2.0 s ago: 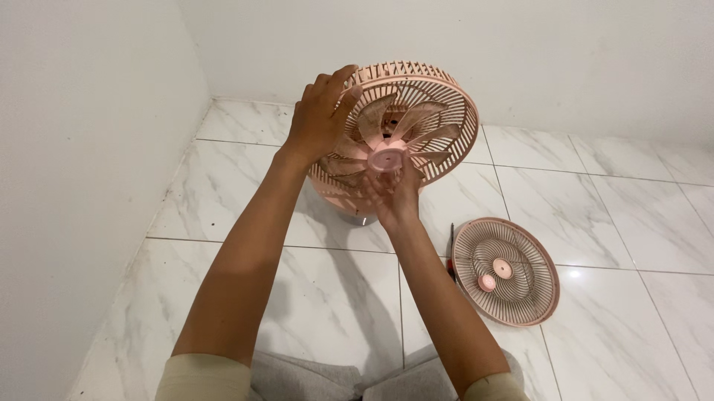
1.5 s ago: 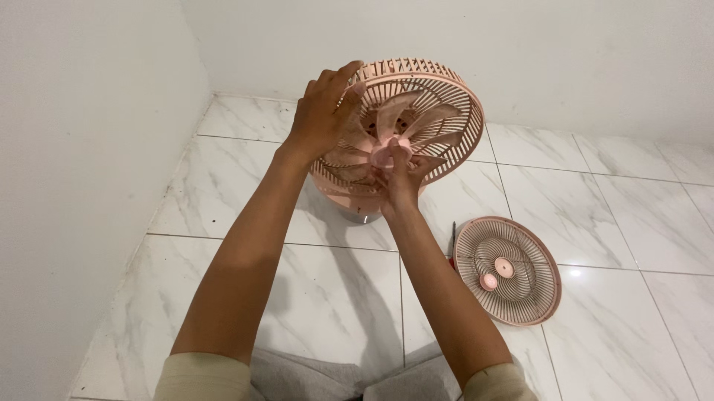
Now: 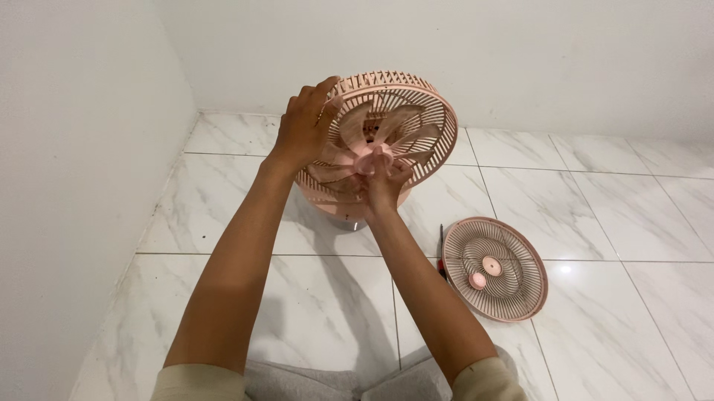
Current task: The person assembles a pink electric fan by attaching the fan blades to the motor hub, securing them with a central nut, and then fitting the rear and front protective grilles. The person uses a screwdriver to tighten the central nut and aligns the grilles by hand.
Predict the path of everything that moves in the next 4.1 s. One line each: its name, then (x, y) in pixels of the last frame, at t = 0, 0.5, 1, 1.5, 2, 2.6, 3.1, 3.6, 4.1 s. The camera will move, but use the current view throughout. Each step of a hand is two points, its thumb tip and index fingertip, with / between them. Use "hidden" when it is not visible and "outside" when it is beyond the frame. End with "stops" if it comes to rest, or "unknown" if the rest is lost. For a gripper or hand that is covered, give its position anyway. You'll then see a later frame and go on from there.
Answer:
left hand: (338, 101)/(335, 79) (339, 104)/(336, 81) (339, 104)/(335, 84) (341, 103)/(336, 82) (343, 104)/(337, 83) (343, 105)/(336, 85) (375, 97)/(340, 92) stops
right hand: (378, 151)/(394, 160) (365, 153)/(401, 152) (359, 156)/(401, 145) (388, 162)/(391, 170) (371, 152)/(393, 164) (357, 161)/(393, 152) (389, 159)/(376, 166) (369, 152)/(395, 160) (358, 153)/(392, 153)

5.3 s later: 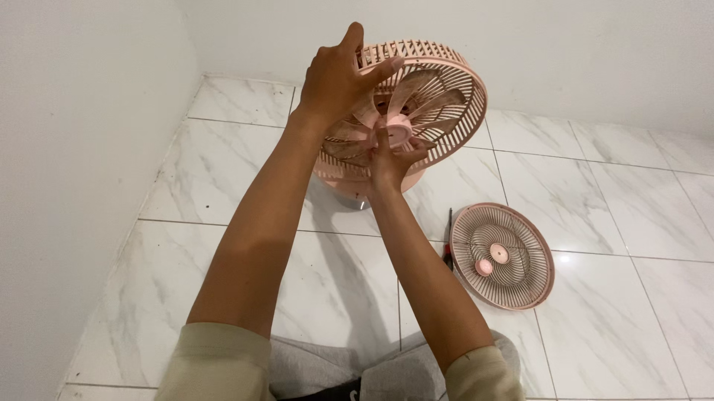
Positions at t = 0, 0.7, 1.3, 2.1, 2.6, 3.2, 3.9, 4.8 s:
left hand: (403, 66)/(360, 58) (402, 66)/(360, 58) (402, 61)/(361, 56) (400, 61)/(362, 53) (400, 61)/(361, 57) (401, 68)/(363, 56) (401, 63)/(367, 45) (403, 63)/(372, 36)
right hand: (380, 121)/(411, 135) (372, 127)/(412, 131) (415, 130)/(400, 135) (382, 123)/(409, 127) (402, 128)/(414, 143) (385, 122)/(410, 129) (355, 225)/(358, 196) (384, 126)/(416, 125)

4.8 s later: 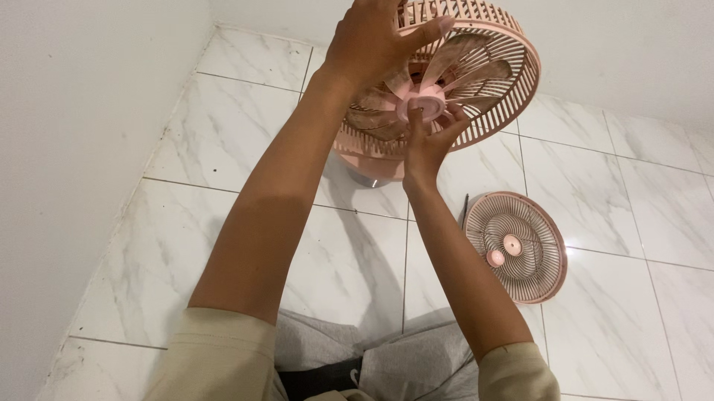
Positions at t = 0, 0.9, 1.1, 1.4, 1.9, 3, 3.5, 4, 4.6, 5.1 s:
left hand: (451, 31)/outside (446, 33)/(420, 4) (424, 28)/outside (340, 72)/(337, 35) (320, 80)/(328, 42) (467, 39)/(427, 8) (459, 48)/(426, 18) (458, 43)/(425, 16) (459, 48)/(426, 18) (422, 71)/(450, 37)
right hand: (414, 102)/(449, 104) (410, 129)/(453, 113) (434, 133)/(476, 120) (515, 120)/(547, 107) (510, 122)/(513, 113) (396, 119)/(444, 101) (401, 124)/(437, 93) (404, 140)/(448, 120) (400, 104)/(452, 104) (397, 124)/(443, 97)

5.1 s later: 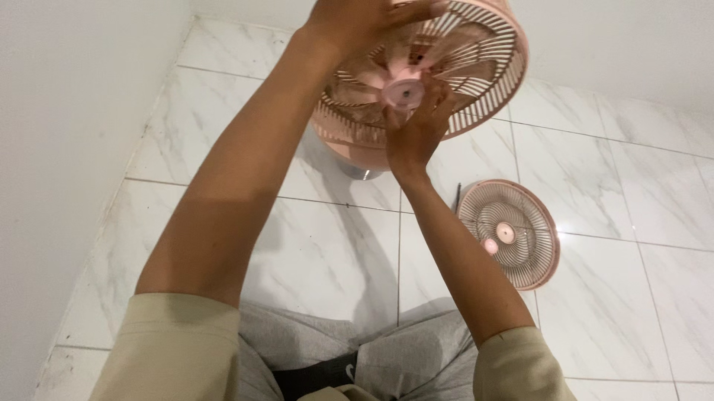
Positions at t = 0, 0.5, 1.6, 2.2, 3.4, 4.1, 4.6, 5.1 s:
round pink blade nut: (490, 246) (490, 246) (490, 246) (490, 246) (482, 248) (500, 235) (482, 233) (425, 230)
left hand: (405, 41)/(433, 2) (388, 40)/outside (399, 189)/(405, 150) (469, 236)/(479, 212) (478, 254)/(483, 242) (498, 236)/(495, 229) (478, 229)/(475, 222) (408, 234)/(407, 214)
right hand: (382, 100)/(428, 69) (398, 141)/(448, 97) (449, 194)/(480, 161) (501, 253)/(523, 234) (483, 260)/(485, 258) (508, 243)/(513, 241) (492, 246)/(492, 224) (440, 238)/(440, 221)

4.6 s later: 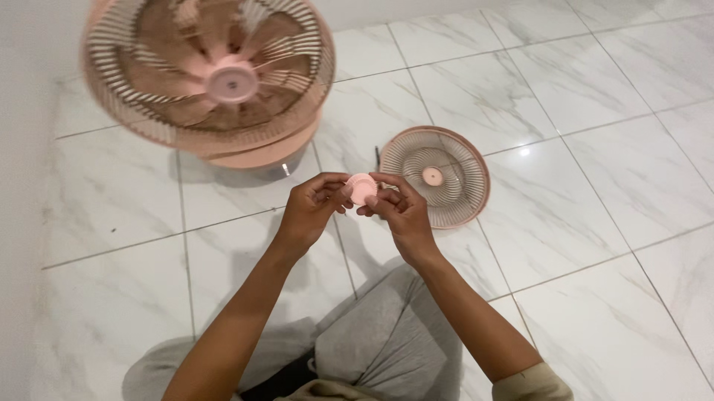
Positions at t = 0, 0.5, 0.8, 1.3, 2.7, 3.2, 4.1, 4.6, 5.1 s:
round pink blade nut: (361, 188) (292, 208) (275, 205) (259, 186) (235, 99) (235, 97) (232, 89) (240, 92) (238, 90)
left hand: (349, 187)/(353, 180) (273, 218)/(267, 197) (249, 233)/(227, 200) (240, 196)/(244, 187) (226, 107)/(214, 102) (225, 106)/(217, 104) (220, 104)/(213, 99) (174, 79)/outside (175, 74)/outside
right hand: (370, 198)/(370, 176) (307, 210)/(307, 192) (290, 203)/(289, 189) (275, 184)/(275, 170) (253, 102)/(258, 94) (250, 104)/(258, 99) (236, 83)/(254, 89) (236, 90)/(255, 89) (231, 99)/(245, 85)

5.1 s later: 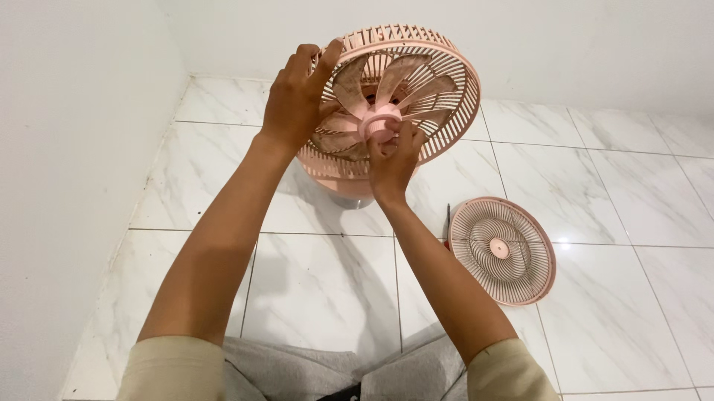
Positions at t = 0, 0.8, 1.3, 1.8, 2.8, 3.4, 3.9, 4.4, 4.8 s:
right hand: (372, 135)/(388, 127) (376, 131)/(392, 130) (385, 127)/(393, 126) (372, 135)/(383, 122) (382, 128)/(388, 124) (370, 137)/(391, 122) (391, 123)/(394, 131) (371, 135)/(393, 124) (394, 122)/(374, 141)

